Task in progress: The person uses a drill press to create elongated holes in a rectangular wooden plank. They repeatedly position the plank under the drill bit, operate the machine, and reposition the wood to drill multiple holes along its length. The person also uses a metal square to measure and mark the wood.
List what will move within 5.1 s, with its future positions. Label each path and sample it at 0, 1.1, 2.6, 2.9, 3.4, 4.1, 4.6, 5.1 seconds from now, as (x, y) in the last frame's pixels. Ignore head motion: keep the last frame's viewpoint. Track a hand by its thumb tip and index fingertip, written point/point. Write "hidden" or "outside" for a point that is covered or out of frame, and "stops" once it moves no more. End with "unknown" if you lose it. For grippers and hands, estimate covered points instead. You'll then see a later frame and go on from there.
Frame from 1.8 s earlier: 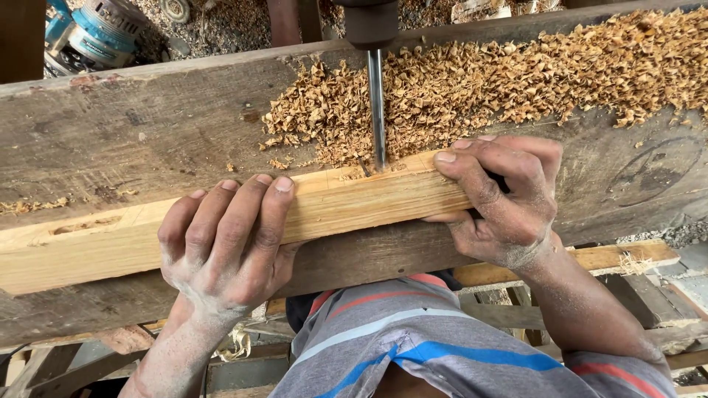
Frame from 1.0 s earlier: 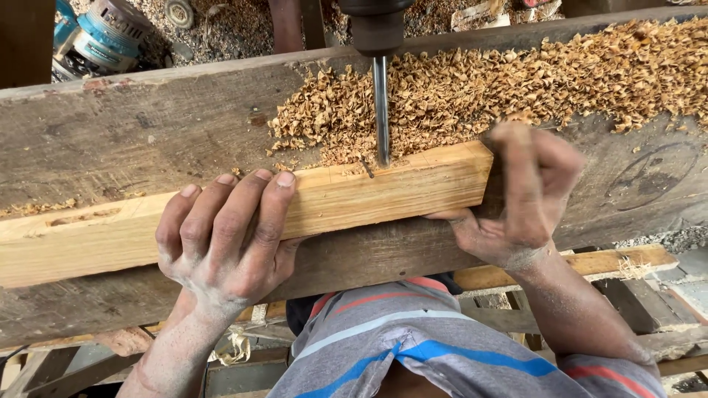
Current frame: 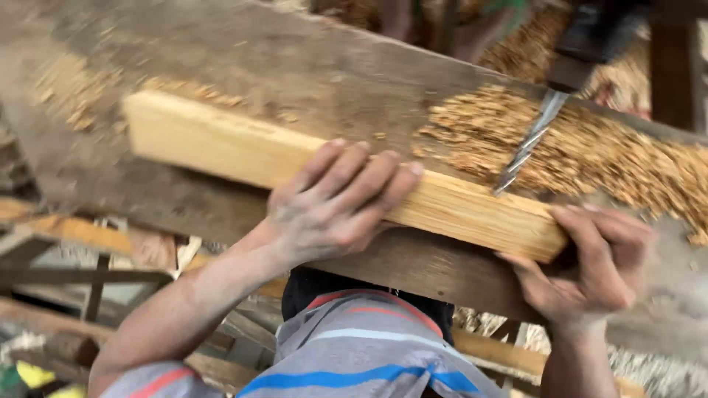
light wooden plank with slots: (337, 177) (382, 169) (407, 164) (389, 175) (401, 166) (387, 163) (400, 159) (398, 158)
left hand: (395, 198)/(415, 164) (423, 195)/(429, 157) (432, 186)/(442, 159) (432, 184)/(443, 163) (439, 182)/(450, 157) (433, 178)/(443, 158) (428, 175)/(438, 153) (418, 174)/(429, 149)
right hand: (505, 252)/(560, 210) (534, 233)/(575, 195) (559, 232)/(587, 198) (529, 249)/(572, 217) (546, 243)/(579, 206) (536, 243)/(570, 207) (551, 227)/(571, 191) (560, 228)/(569, 186)

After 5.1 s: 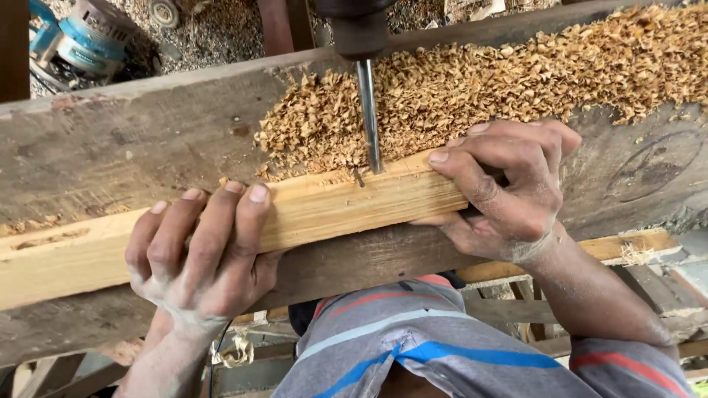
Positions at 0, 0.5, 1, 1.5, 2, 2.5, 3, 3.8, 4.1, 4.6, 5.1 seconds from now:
light wooden plank with slots: (210, 232) (205, 227) (215, 222) (217, 226) (227, 214) (240, 216) (215, 231) (190, 237) (204, 233) hidden (182, 284)
left hand: (262, 222)/(259, 189) (259, 229)/(254, 193) (263, 213)/(263, 189) (274, 208)/(269, 189) (280, 210)/(284, 183) (291, 209)/(308, 173) (294, 225)/(334, 196) (273, 228)/(293, 202) (297, 225)/(318, 199) unknown
right hand: (435, 210)/(433, 152) (427, 208)/(426, 158) (424, 201)/(439, 149) (426, 216)/(441, 154) (447, 200)/(460, 148) (463, 201)/(486, 147) (531, 211)/(503, 169) (471, 230)/(468, 149) (497, 227)/(514, 146) unknown

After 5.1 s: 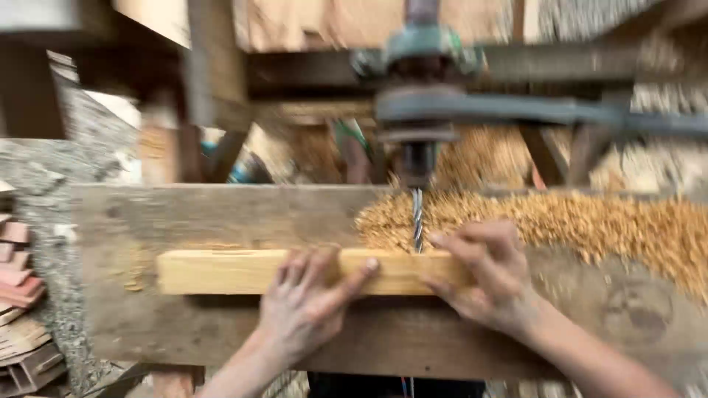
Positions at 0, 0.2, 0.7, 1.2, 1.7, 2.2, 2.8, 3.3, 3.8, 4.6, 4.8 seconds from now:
light wooden plank with slots: (315, 272) (329, 276) (310, 273) (314, 267) (318, 260) (320, 261) (310, 267) (329, 264) (305, 286) (295, 383) (293, 378)
left hand: (331, 286)/(370, 261) (343, 293)/(378, 266) (329, 284)/(357, 263) (343, 281)/(379, 259) (357, 266)/(386, 254) (361, 268)/(375, 255) (359, 266)/(384, 252) (367, 271)/(402, 256) (369, 303)/(370, 274) (370, 382)/(359, 382) outside/(426, 393)
right hand: (431, 276)/(441, 236) (450, 312)/(452, 253) (434, 298)/(437, 251) (451, 289)/(456, 248) (447, 285)/(455, 247) (439, 285)/(448, 243) (448, 284)/(456, 244) (462, 284)/(473, 246) (433, 309)/(442, 270) outside outside

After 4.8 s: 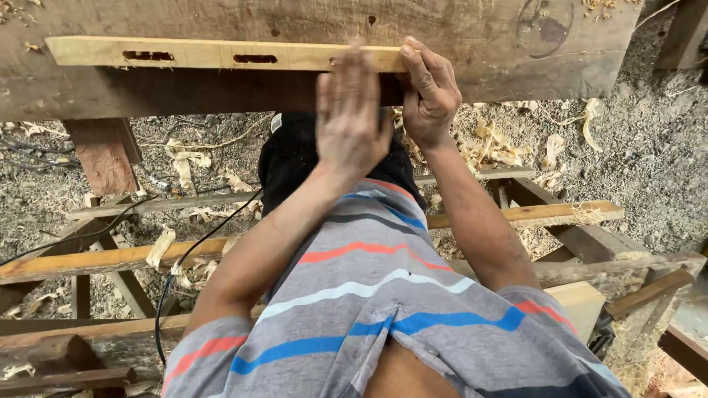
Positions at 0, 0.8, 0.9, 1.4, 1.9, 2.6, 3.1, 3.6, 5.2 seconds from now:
light wooden plank with slots: (230, 55) (324, 105) (335, 109) (276, 116) (175, 224) (230, 211) (225, 208) (232, 193) (76, 80)
left hand: (386, 107)/(366, 64) (406, 151)/(391, 101) (408, 157)/(399, 108) (239, 119)/(235, 96) (130, 209)/(128, 204) (194, 223)/(189, 205) (176, 225)/(184, 210) (186, 181)/(173, 194) (312, 228)/(300, 201)
right hand: (413, 69)/(407, 52) (432, 115)/(437, 88) (430, 110)/(440, 93) (423, 179)/(426, 136) (402, 202)/(409, 177) (404, 178)/(415, 158) (395, 173)/(401, 151) (395, 179)/(391, 130) (304, 262)/(290, 200)

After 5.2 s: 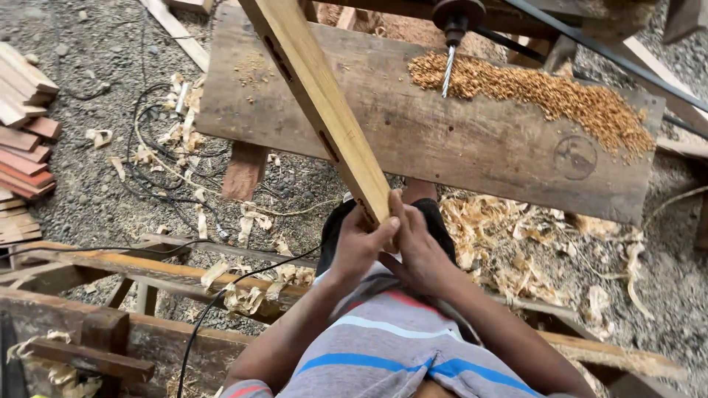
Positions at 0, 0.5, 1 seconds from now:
light wooden plank with slots: (315, 94) (225, 8) outside
left hand: (402, 218)/(395, 202) (263, 114)/(239, 83) outside

